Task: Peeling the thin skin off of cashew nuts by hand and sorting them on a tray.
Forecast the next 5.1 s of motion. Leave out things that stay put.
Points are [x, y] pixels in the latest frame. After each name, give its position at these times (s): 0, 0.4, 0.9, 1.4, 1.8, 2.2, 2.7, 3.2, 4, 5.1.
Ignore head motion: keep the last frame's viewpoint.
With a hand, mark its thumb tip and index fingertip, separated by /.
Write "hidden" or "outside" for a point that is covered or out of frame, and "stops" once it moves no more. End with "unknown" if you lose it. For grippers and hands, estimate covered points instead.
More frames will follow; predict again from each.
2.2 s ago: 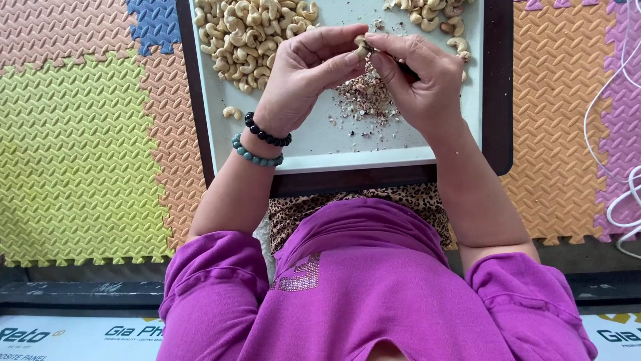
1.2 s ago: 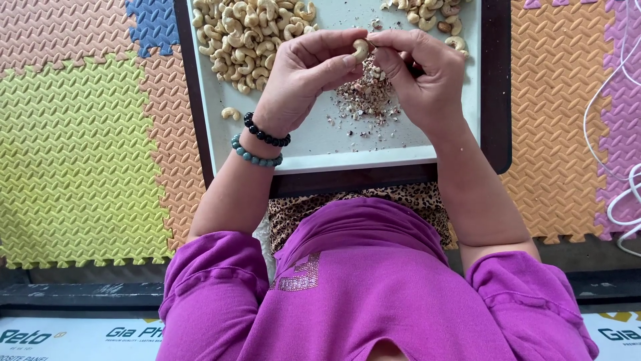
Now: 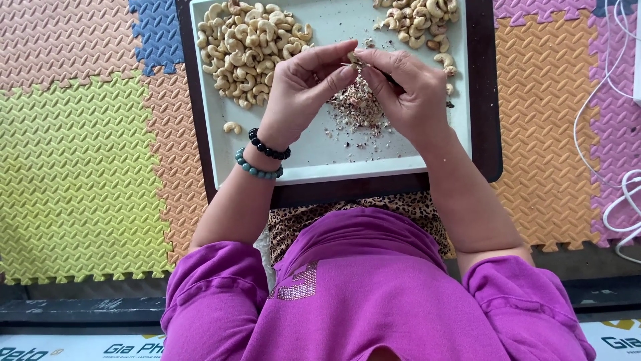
small black-handled peeling knife: [395, 84] [400, 80] [396, 84] [487, 44] [455, 57] [405, 66] [394, 82] stops
cashew nut: hidden hidden hidden hidden hidden [367, 68] [351, 47] [350, 48] [348, 50] [352, 54]
left hand: [350, 77]/[352, 45] [337, 61]/[349, 49] [339, 62]/[345, 49] [266, 30]/[264, 29] [344, 59]/[348, 45] [362, 76]/[370, 63] [338, 60]/[346, 38] [342, 64]/[347, 44] [340, 63]/[347, 45] [346, 68]/[348, 40]
right hand: [361, 73]/[360, 53] [368, 59]/[363, 48] [363, 72]/[359, 53] [456, 26]/[471, 11] [416, 45]/outside [363, 73]/[384, 3] [357, 71]/[359, 40] [362, 71]/[358, 49] [363, 73]/[354, 54] [363, 71]/[361, 53]

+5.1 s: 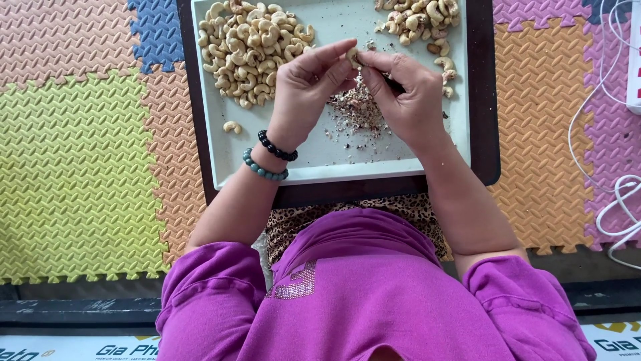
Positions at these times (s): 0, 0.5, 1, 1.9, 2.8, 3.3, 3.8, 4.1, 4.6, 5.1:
small black-handled peeling knife: [396, 86] [394, 86] [394, 86] [395, 86] [396, 87] [400, 85] [396, 85] [423, 68] [437, 46] [419, 55]
left hand: [347, 69]/[349, 42] [350, 71]/[355, 38] [350, 73]/[359, 43] [352, 76]/[359, 47] [349, 71]/[356, 43] [348, 74]/[357, 53] [353, 70]/[353, 50] [352, 67]/[349, 50] [295, 36]/[292, 26] [357, 72]/[363, 51]
right hand: [363, 73]/[362, 55] [356, 78]/[360, 54] [358, 77]/[361, 58] [359, 78]/[361, 50] [359, 77]/[359, 52] [365, 64]/[361, 52] [361, 72]/[361, 51] [395, 45]/[396, 21] [415, 36]/outside [386, 51]/outside

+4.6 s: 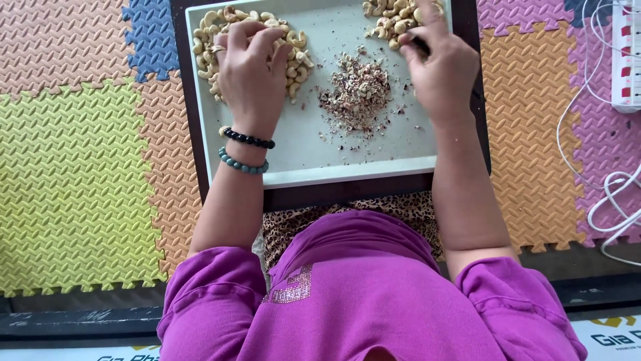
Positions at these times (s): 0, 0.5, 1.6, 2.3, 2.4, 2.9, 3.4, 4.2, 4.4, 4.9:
small black-handled peeling knife: [425, 49] [407, 58] [391, 80] [389, 82] [404, 75] [417, 58] [395, 70] [405, 69] [403, 67] [384, 88]
cashew nut: hidden [373, 54] [343, 59] [346, 67] [344, 65] hidden hidden hidden hidden hidden
cashew nut: hidden hidden hidden hidden hidden [394, 58] [355, 68] [361, 72] [338, 63] [342, 62]
left hand: [286, 43]/[282, 33] [347, 76]/[352, 55] [337, 72]/[338, 59] [330, 64]/[341, 73] [330, 64]/[341, 71] [298, 39]/[290, 28] [350, 75]/[353, 59] [347, 83]/[355, 73] [333, 70]/[337, 53] [336, 66]/[340, 52]
right hand: [404, 40]/outside [375, 55]/outside [359, 70]/[357, 50] [357, 71]/[353, 58] [375, 57]/[371, 41] [401, 63]/[402, 11] [359, 72]/[376, 14] [363, 69]/[388, 7] [379, 53]/[382, 16] [350, 82]/[348, 60]

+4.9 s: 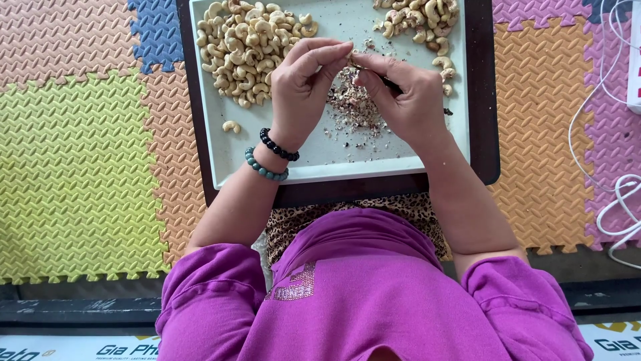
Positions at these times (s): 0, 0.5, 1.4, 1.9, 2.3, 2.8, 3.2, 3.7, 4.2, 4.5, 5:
small black-handled peeling knife: [394, 86] [395, 90] [486, 40] [439, 52] [407, 66] [407, 63] [400, 66] [409, 58] [388, 81] [388, 78] [394, 82]
cashew nut: hidden hidden hidden hidden [360, 59] [361, 60] [356, 61] [358, 56] [345, 51] [348, 54] [352, 54]
left hand: [344, 61]/[350, 47] [344, 66]/[345, 51] [277, 29]/[271, 24] [323, 48]/[326, 39] [352, 69]/[354, 51] [359, 78]/[361, 49] [348, 69]/[354, 49] [359, 73]/[356, 47] [348, 67]/[336, 60] [349, 69]/[341, 67] [349, 70]/[343, 69]
right hand: [358, 79]/[357, 56] [359, 73]/[353, 57] [469, 23]/outside [412, 43]/outside [365, 67]/[393, 3] [360, 65]/outside [360, 72]/[386, 11] [365, 56]/outside [353, 72]/[356, 43] stops

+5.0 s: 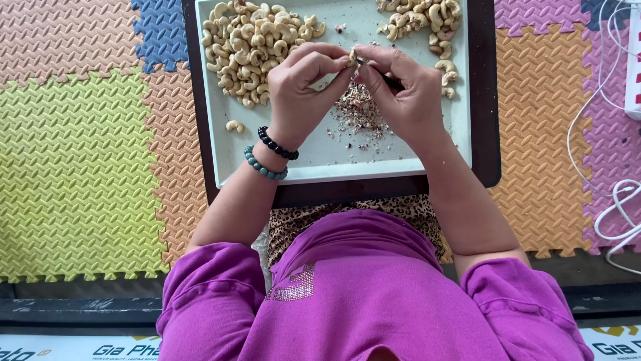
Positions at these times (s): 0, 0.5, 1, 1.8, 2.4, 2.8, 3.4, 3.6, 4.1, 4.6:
small black-handled peeling knife: [395, 84] [398, 83] [395, 85] [471, 41] [411, 35] [395, 52] [395, 78] [396, 81] stops
cashew nut: hidden hidden hidden hidden [385, 28] [362, 55] [351, 48] [354, 54] stops
left hand: [350, 72]/[344, 71] [349, 78]/[346, 73] [351, 77]/[342, 70] [290, 34]/[287, 28] [332, 58]/[332, 40] [354, 71]/[355, 36] [346, 64]/[351, 36] [348, 71]/[354, 45] [344, 67]/[349, 46] [346, 70]/[351, 54]
right hand: [357, 74]/[360, 47] [363, 77]/[365, 49] [360, 77]/[360, 51] [448, 22]/outside [382, 25]/outside [367, 52]/[379, 3] [362, 69]/[361, 41] [359, 71]/[359, 43] [360, 72]/[361, 45] [361, 69]/[359, 50]

